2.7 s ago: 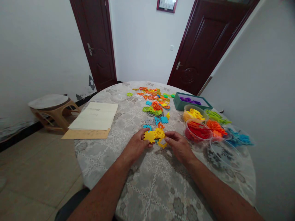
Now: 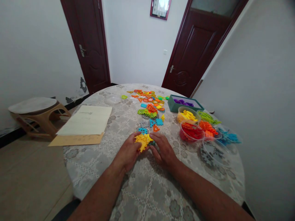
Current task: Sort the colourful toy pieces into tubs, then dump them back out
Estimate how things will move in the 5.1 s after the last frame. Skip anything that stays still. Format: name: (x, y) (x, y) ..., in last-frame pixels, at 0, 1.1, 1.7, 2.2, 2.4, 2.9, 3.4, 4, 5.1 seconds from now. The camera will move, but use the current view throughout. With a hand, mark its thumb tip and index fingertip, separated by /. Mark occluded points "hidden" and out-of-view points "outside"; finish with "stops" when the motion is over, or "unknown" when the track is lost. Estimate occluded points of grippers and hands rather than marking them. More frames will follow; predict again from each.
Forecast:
bunch of yellow toy pieces: (144, 141) (136, 141) (145, 141) (150, 141) (152, 143) (181, 113) (188, 116) hidden hidden
yellow square toy piece: hidden hidden hidden (137, 137) (137, 137) (137, 137) (137, 137) (138, 137) (149, 141)
left hand: (143, 145)/(142, 132) (135, 134)/(134, 131) (145, 148)/(147, 132) (147, 148)/(150, 133) (148, 151)/(152, 135) (137, 138)/(138, 132) (134, 135)/(135, 131) (139, 143)/(138, 132) (150, 142)/(149, 138)
right hand: (152, 147)/(148, 137) (157, 140)/(157, 134) (151, 146)/(151, 134) (148, 149)/(151, 140) (148, 151)/(149, 137) (181, 118)/(180, 108) unknown

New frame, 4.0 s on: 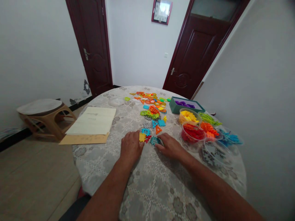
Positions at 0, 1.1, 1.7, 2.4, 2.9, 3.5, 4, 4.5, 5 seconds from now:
yellow square toy piece: (142, 137) (154, 139) hidden hidden hidden hidden hidden hidden hidden
teal square toy piece: (155, 141) (153, 145) (153, 145) (151, 147) (141, 138) (134, 134) (134, 134) hidden hidden
blue square toy piece with holes: (146, 131) (146, 131) (146, 131) (146, 131) (146, 131) (146, 133) (148, 133) (139, 135) (137, 135)
left hand: (142, 143)/(141, 133) (154, 142)/(153, 138) (141, 134)/(141, 133) (143, 137)/(144, 135) (142, 134)/(141, 134) (136, 136)/(134, 130) (137, 136)/(135, 130) (142, 137)/(139, 130) (139, 137)/(136, 130)
right hand: (157, 145)/(157, 138) (158, 144)/(154, 138) (198, 116)/(194, 116) (152, 152)/(151, 144) (151, 133)/(150, 136) (147, 137)/(145, 129) (150, 134)/(149, 128) (145, 135)/(145, 132) (153, 131)/(154, 126)

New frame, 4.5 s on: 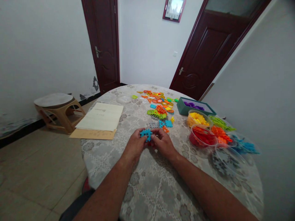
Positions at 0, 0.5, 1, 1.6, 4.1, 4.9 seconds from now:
blue triangle toy piece: (161, 123) (161, 125) (150, 137) hidden hidden hidden
left hand: (149, 136)/(146, 129) (146, 136)/(143, 129) (151, 135)/(147, 130) (148, 139)/(142, 126) (145, 132)/(143, 130) (150, 144)/(150, 138)
right hand: (152, 135)/(152, 132) (159, 131)/(161, 126) (149, 142)/(151, 132) (165, 129)/(166, 124) (259, 136)/(252, 132) (167, 134)/(169, 133)

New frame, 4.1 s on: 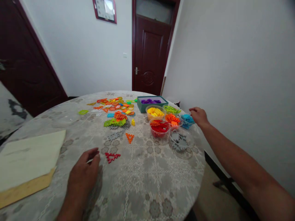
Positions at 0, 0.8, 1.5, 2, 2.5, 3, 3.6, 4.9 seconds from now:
red triangle toy piece: (112, 157) (114, 158) (113, 152) (100, 151) (97, 155) (94, 154) (113, 155) hidden
orange triangle toy piece: (130, 138) (130, 137) (126, 136) (176, 117) hidden hidden hidden hidden
bunch of grey toy pieces: (114, 135) (114, 135) (114, 135) (114, 135) (114, 135) (114, 139) (121, 150) (123, 156)
left hand: (100, 153)/(99, 150) (112, 162)/(112, 154) (109, 156)/(112, 155) (97, 152)/(102, 154) (97, 154)/(97, 150) (97, 155)/(96, 149) (115, 155)/(115, 148) (120, 164)/(119, 156)
right hand: (193, 112)/(190, 110) (131, 141)/(133, 138) (130, 137)/(126, 135) (178, 116)/(176, 115) (152, 129)/(147, 127) (115, 141)/(116, 136) (123, 148)/(120, 143) (131, 153)/(126, 144)

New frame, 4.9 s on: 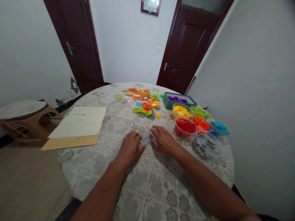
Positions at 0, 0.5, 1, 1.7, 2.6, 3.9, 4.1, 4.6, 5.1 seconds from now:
bunch of grey toy pieces: (146, 141) (145, 138) (142, 138) (134, 139) (126, 137) (123, 135) (123, 135) (127, 138) (129, 137)
pile of green and orange toy pieces: (144, 110) (144, 110) (144, 110) (144, 110) (145, 111) (147, 133) (145, 134) (150, 137) (152, 135)
left hand: (143, 147)/(143, 139) (142, 143)/(144, 134) (141, 137)/(141, 134) (136, 137)/(134, 130) (130, 131)/(129, 129) (123, 129)/(122, 125) (124, 130)/(122, 125) (128, 131)/(127, 128) (127, 132)/(126, 127)
right hand: (153, 140)/(150, 131) (150, 141)/(148, 134) (147, 141)/(145, 133) (148, 125)/(147, 117) (137, 107)/(140, 104) (147, 122)/(146, 119) (142, 124)/(139, 120) (159, 122)/(157, 119) (163, 121)/(160, 117)

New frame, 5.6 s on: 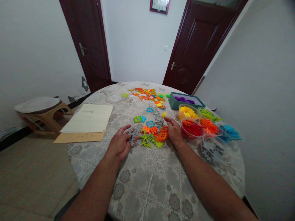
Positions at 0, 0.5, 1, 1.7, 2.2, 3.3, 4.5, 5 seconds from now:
bunch of grey toy pieces: (134, 136) (133, 134) (128, 135) (129, 136) (129, 136) (138, 140) (213, 144) (215, 146)
pile of green and orange toy pieces: (154, 136) (154, 136) (148, 136) (145, 137) (156, 135) stops
left hand: (132, 136)/(131, 126) (131, 132)/(130, 127) (130, 136)/(127, 126) (131, 134)/(128, 126) (131, 134)/(129, 126) (139, 141)/(140, 127) (136, 131)/(134, 128) (138, 133)/(138, 131)
right hand: (168, 122)/(165, 118) (165, 127)/(160, 123) (151, 138)/(148, 135) (148, 138)/(149, 133) (151, 135)/(152, 134) (143, 139)/(141, 133) (215, 143)/(215, 139) (174, 141)/(167, 133)

